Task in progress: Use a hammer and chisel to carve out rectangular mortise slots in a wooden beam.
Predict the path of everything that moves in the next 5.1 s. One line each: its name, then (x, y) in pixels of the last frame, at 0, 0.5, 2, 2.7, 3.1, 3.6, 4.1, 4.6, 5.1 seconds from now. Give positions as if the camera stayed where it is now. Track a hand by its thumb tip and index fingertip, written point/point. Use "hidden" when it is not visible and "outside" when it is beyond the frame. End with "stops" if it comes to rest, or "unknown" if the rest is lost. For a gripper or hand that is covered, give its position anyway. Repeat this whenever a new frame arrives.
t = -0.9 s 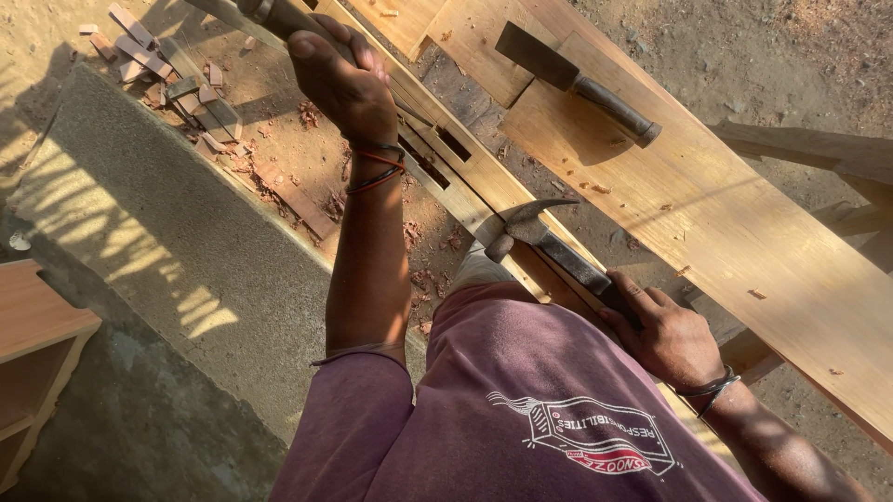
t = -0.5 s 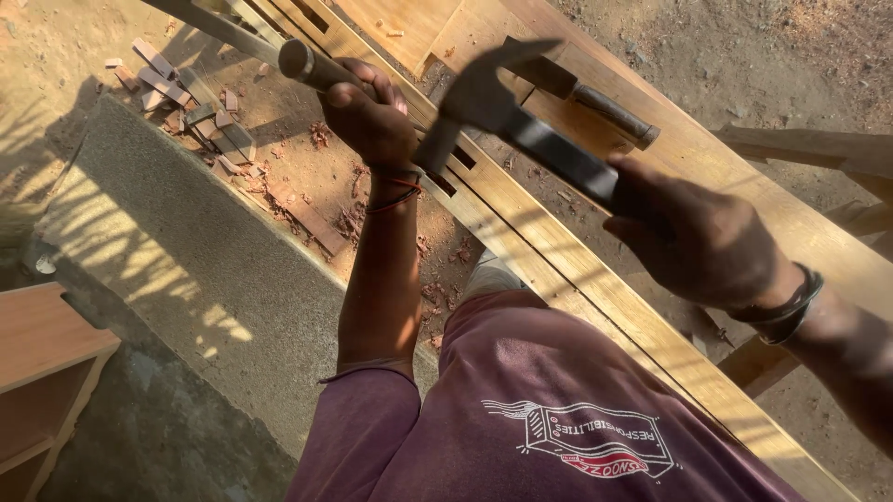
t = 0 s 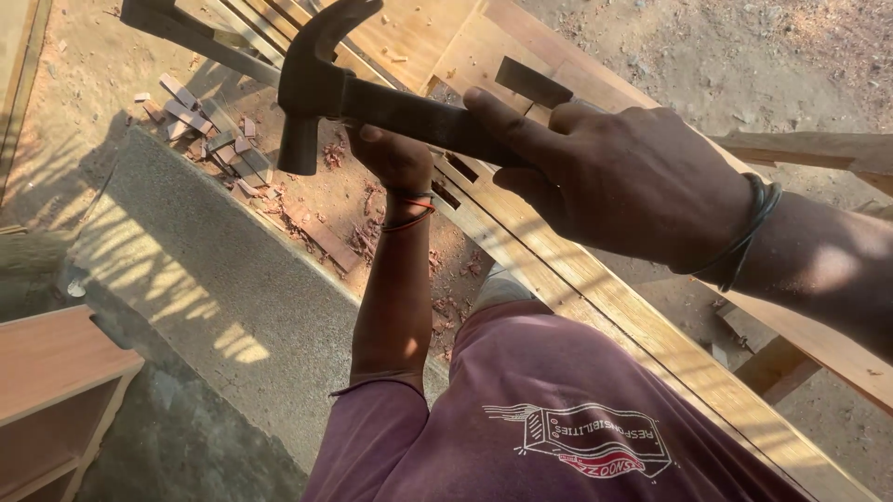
claw hammer with black handle: (398, 114) (387, 98) (319, 66) (408, 113) (461, 114) (579, 217) (577, 262) stops
narrow chisel with wooden handle: (352, 123) (350, 125) hidden hidden (392, 142) (354, 97) (332, 94) (345, 88) (343, 89)
left hand: (368, 131)/(371, 96) (373, 136)/(384, 98) (397, 123)/(391, 104) (379, 137)/(387, 106) (408, 158)/(414, 131) (313, 88)/(357, 89) (297, 102)/(345, 85) (307, 96)/(358, 81) (307, 96)/(358, 80)
right hand: (509, 184)/(477, 99) (508, 189)/(491, 93) (515, 217)/(502, 116) (527, 201)/(491, 129) (571, 212)/(558, 159) (644, 286)/(631, 247) (644, 318)/(625, 270) (635, 318)/(623, 271) (635, 319)/(624, 269)

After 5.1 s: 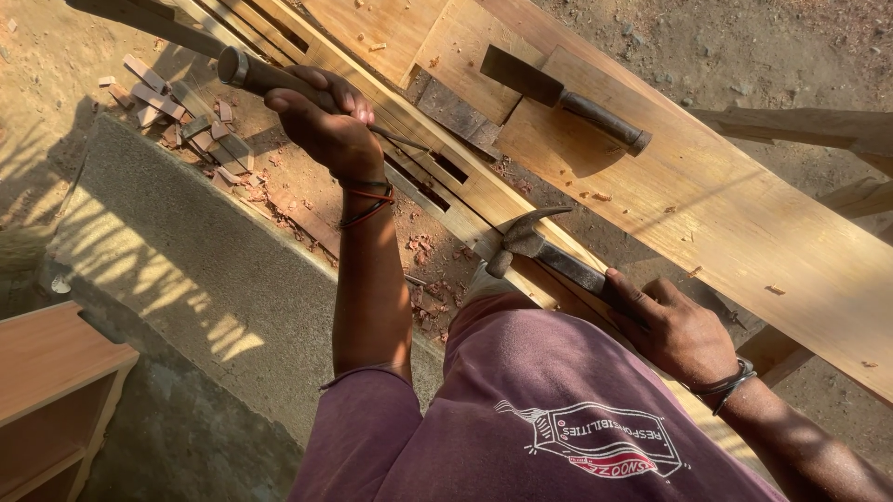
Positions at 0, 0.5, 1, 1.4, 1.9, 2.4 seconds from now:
claw hammer with black handle: (562, 264) (562, 263) (563, 262) (558, 232) (356, 140) (267, 127)
narrow chisel with wooden handle: (307, 95) (305, 110) (326, 116) (348, 118) hidden hidden
left hand: (266, 106)/(323, 83) (269, 126)/(312, 94) (296, 136)/(341, 104) (330, 144)/(361, 100) (347, 152)/(378, 120) (371, 138)/(373, 101)
right hand: (624, 321)/(612, 271) (622, 320)/(610, 271) (622, 318)/(610, 270) (640, 292)/(604, 267) (513, 234)/(479, 170) (505, 264)/(493, 208)

